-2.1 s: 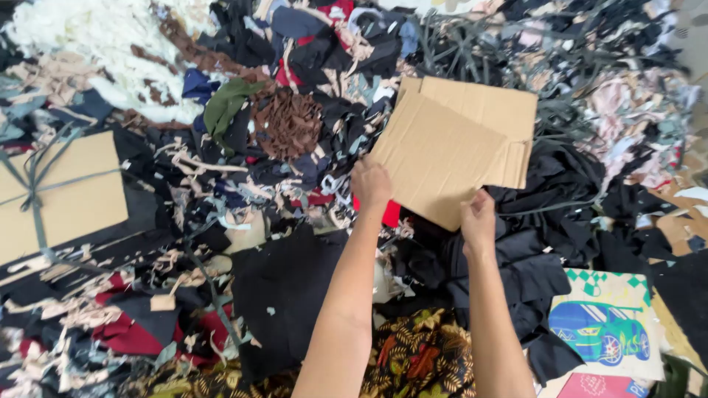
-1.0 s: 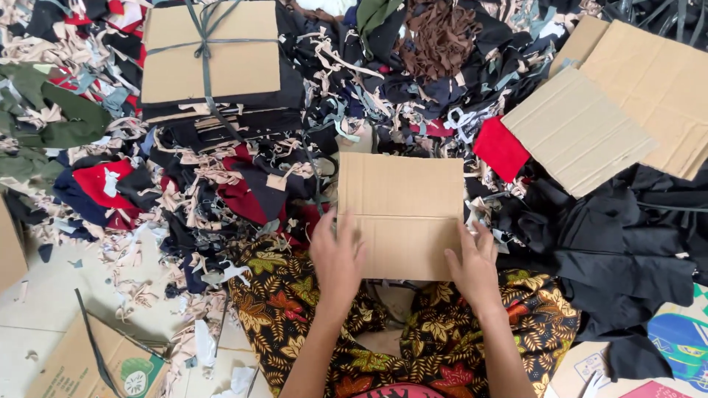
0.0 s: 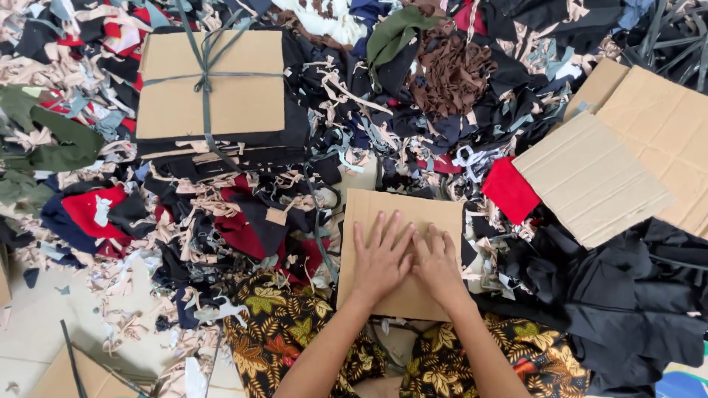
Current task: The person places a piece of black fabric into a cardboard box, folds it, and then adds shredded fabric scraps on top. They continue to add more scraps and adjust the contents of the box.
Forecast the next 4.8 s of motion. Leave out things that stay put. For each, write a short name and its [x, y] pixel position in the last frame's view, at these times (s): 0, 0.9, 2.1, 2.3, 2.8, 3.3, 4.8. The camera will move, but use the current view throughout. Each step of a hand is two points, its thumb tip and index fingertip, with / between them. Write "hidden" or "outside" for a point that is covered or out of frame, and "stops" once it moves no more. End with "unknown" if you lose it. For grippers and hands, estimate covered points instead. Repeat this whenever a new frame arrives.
square brown cardboard sheet: [400, 254] [406, 265] stops
black fabric strip: hidden hidden [612, 365] outside [427, 273] [412, 236] [414, 298]
black fabric strip: hidden hidden [608, 349] [549, 384] [442, 264] [431, 247] [404, 297]
left hand: [412, 256]/[415, 227] [410, 264]/[416, 241] [523, 350]/[541, 320] [517, 378]/[544, 351] [376, 264]/[378, 265] [367, 218]/[363, 214] [408, 253]/[397, 223]
right hand: [412, 268]/[414, 233] [509, 219]/[514, 204] [636, 386]/[630, 371] outside [514, 255]/[504, 268] [475, 234]/[472, 222] [441, 277]/[443, 263]

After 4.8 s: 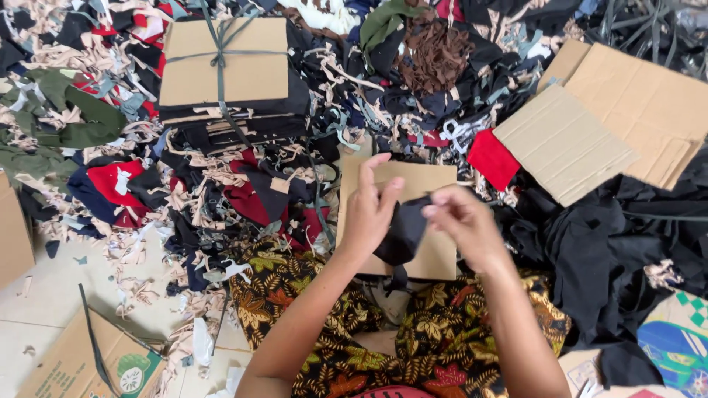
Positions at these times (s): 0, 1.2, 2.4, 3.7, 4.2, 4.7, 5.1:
black fabric strip: [405, 227] [460, 204] [387, 164] [398, 177] stops
black fabric strip: [398, 245] [379, 231] [376, 235] [377, 233] stops
left hand: [398, 178]/[388, 160] [384, 207]/[381, 214] [349, 123]/[356, 107] [340, 165]/[337, 142] [347, 159]/[341, 148] [372, 224]/[368, 217] [379, 232]/[375, 219]
right hand: [429, 210]/[430, 198] [575, 167]/[535, 168] [463, 187]/[449, 184] [436, 167]/[435, 163] [443, 165]/[453, 163] [384, 222]/[390, 217] [390, 223]/[393, 218]

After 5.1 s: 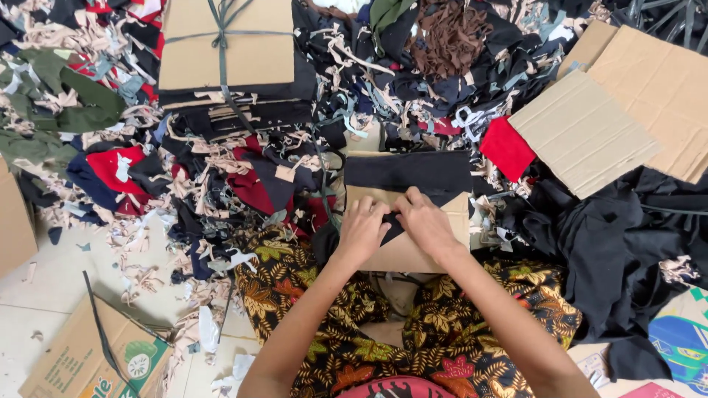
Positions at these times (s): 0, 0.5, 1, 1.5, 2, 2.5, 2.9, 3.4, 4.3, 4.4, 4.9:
black fabric strip: [391, 226] [379, 231] [400, 238] [399, 225] [428, 224] [409, 195] [414, 196] [403, 194] stops
left hand: [388, 226]/[384, 212] [384, 183]/[375, 165] [409, 196]/[422, 206] [379, 232]/[379, 225] [447, 197]/[437, 165] [339, 171]/[347, 175] [343, 183]/[372, 186] [329, 184]/[340, 184] [338, 194]/[331, 193] [338, 191]/[336, 194] [330, 194]/[330, 193]
right hand: [400, 217]/[403, 212] [400, 219]/[401, 212] [423, 227]/[422, 218] [443, 207]/[435, 203] [487, 225]/[489, 123] [471, 207]/[475, 210] [474, 196]/[472, 196] [462, 196]/[466, 196] [469, 199]/[472, 193] stops

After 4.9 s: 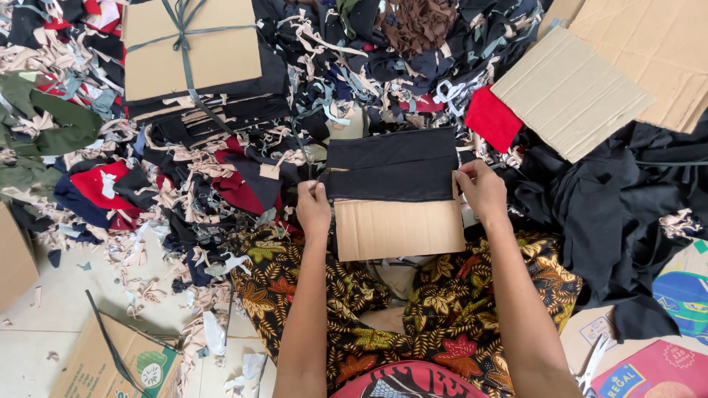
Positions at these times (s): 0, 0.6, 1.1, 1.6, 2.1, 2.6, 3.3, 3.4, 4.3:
triangular black fabric piece: hidden hidden hidden hidden hidden [584, 221] [596, 211] [555, 203] [400, 231]
left hand: [316, 185]/[316, 184] [345, 162]/[347, 167] [335, 178]/[330, 181] [338, 182]/[329, 182] [341, 179]/[337, 156] [512, 219]/[517, 210] [592, 161]/[589, 154] [520, 159]/[528, 155] [353, 249]/[354, 244]
right hand: [459, 175]/[460, 172] [414, 189]/[362, 191] [433, 171]/[446, 170] [461, 173]/[477, 155] [444, 177]/[439, 171] [596, 210]/[616, 200] [599, 222]/[600, 210] [582, 227]/[581, 221] [444, 225]/[451, 214]

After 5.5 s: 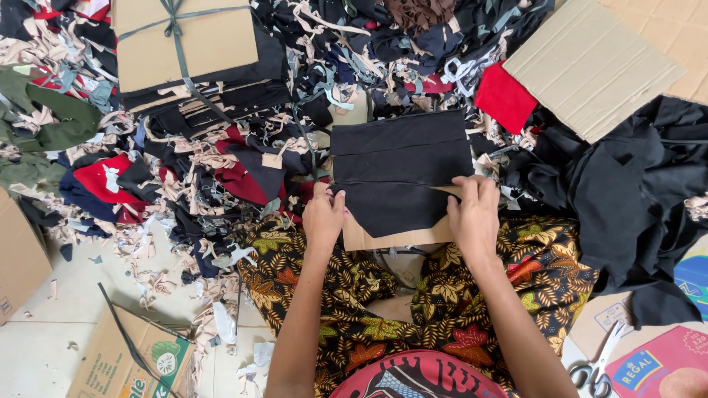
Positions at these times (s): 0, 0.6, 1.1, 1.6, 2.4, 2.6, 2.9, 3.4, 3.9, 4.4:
triangular black fabric piece: [393, 207] [389, 214] [382, 224] [371, 215] [379, 220] [379, 219] [383, 220] [395, 219] stops
small black fabric piece: hidden hidden hidden hidden hidden hidden hidden hidden [597, 197] [635, 203]
left hand: [342, 194]/[331, 190] [345, 195]/[334, 194] [351, 195]/[344, 190] [353, 166]/[347, 162] [358, 179]/[366, 159] [362, 179]/[369, 157] [378, 198]/[373, 164] [550, 210]/[564, 189] [610, 264]/[609, 260] [699, 289]/outside
right hand: [453, 198]/[458, 183] [377, 245]/[381, 243] [416, 229]/[423, 219] [403, 224]/[409, 220] [414, 221]/[418, 211] [417, 221]/[420, 209] [420, 221]/[424, 205] [556, 197]/[558, 191] [636, 219]/[648, 217] [680, 231]/[654, 215]

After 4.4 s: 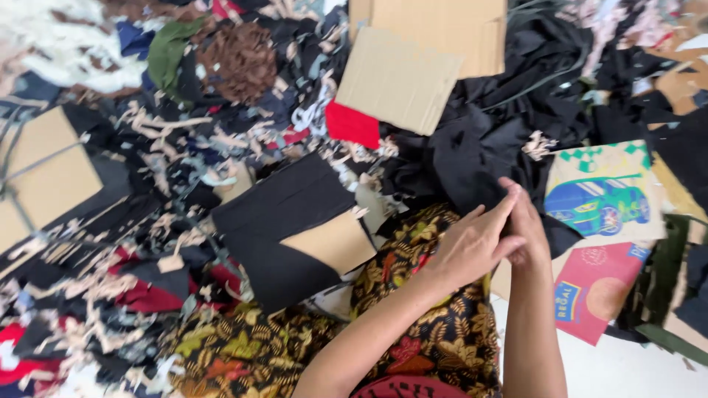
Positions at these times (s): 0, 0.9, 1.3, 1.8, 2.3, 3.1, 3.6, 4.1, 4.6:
small black fabric piece: [476, 177] [339, 236] [330, 233] [330, 235] [328, 233] stops
left hand: [526, 237]/[519, 191] [259, 216]/[304, 209] [299, 227]/[292, 203] [292, 229]/[293, 199] [285, 225]/[288, 202] [283, 225]/[284, 196] [282, 231]/[273, 204] [345, 293]/[341, 274] [346, 286]/[328, 258]
right hand: [513, 187]/[497, 178] [339, 245]/[332, 188] [358, 245]/[352, 203] [352, 225]/[345, 198] [351, 230]/[340, 205] [364, 222]/[355, 209] [353, 267]/[344, 259] [358, 267]/[355, 262] [359, 263]/[351, 257]

